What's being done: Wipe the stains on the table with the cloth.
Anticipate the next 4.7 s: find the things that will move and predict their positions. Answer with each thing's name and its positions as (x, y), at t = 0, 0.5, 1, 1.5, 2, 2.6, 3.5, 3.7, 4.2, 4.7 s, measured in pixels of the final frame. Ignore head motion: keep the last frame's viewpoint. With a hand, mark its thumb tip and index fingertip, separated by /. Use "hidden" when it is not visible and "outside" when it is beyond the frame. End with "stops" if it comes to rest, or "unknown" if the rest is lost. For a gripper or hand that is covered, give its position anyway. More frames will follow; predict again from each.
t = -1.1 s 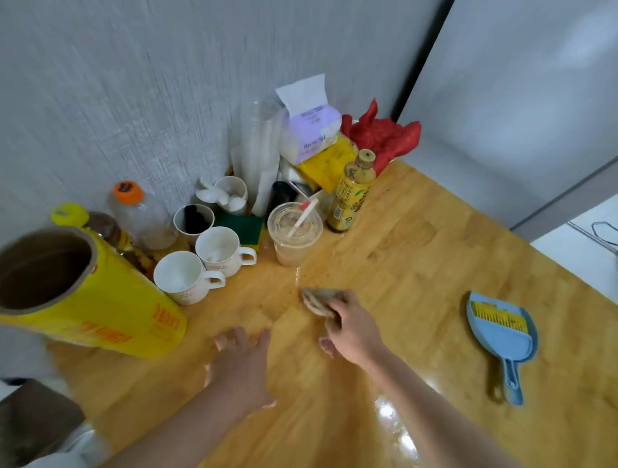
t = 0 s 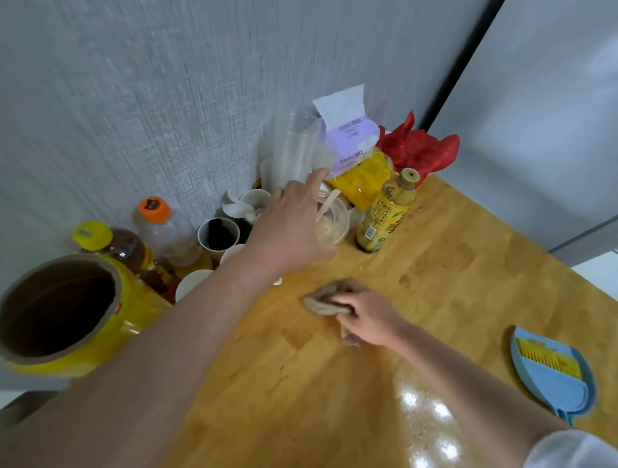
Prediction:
beige wiping cloth: (325, 301) (322, 328) (374, 344) (332, 314) (296, 292) (296, 332) (308, 350) (225, 398) (231, 392) (150, 460)
yellow roll of cling wrap: (87, 314) (87, 314) (87, 314) (87, 314) (87, 314) (87, 314) (87, 314) (87, 314) (101, 349) outside
clear plastic cup with straw: (329, 221) (340, 232) (347, 245) (332, 255) stops
white mug with handle: (233, 255) (233, 255) (233, 255) (253, 267) (260, 261) (265, 261) stops
left hand: (336, 251)/(327, 172) (347, 266)/(331, 190) (369, 277)/(337, 211) (246, 291)/(249, 263) (261, 264)/(248, 249) (263, 268)/(250, 251) (162, 422)/(145, 432) (54, 428)/outside (89, 381)/outside outside
right hand: (338, 309)/(325, 297) (337, 336)/(323, 330) (388, 363)/(372, 350) (335, 333)/(327, 323) (293, 319)/(293, 291) (300, 364)/(296, 347) (319, 370)/(311, 358) (238, 416)/(228, 396) (243, 408)/(237, 384) outside/(153, 464)

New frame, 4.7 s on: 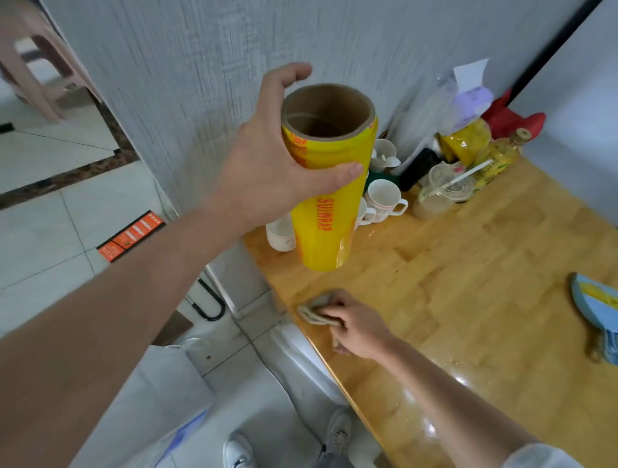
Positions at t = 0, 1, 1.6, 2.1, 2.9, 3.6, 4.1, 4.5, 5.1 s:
beige wiping cloth: (319, 309) (337, 290) (406, 306) (459, 314) (378, 357) (449, 421) (483, 466) (440, 466) outside
yellow roll of cling wrap: (326, 178) (398, 209) (388, 219) stops
left hand: (357, 169)/(307, 77) (430, 221)/(407, 146) (292, 290)/(312, 282) (319, 298)/(344, 279) (344, 298)/(339, 281) (405, 353)/(399, 324) (431, 403)/(430, 357) stops
right hand: (336, 320)/(320, 312) (335, 307)/(332, 286) (410, 330)/(405, 312) (445, 338)/(454, 317) (379, 390)/(376, 356) (453, 457)/(449, 425) outside/(480, 464) outside/(438, 459) outside

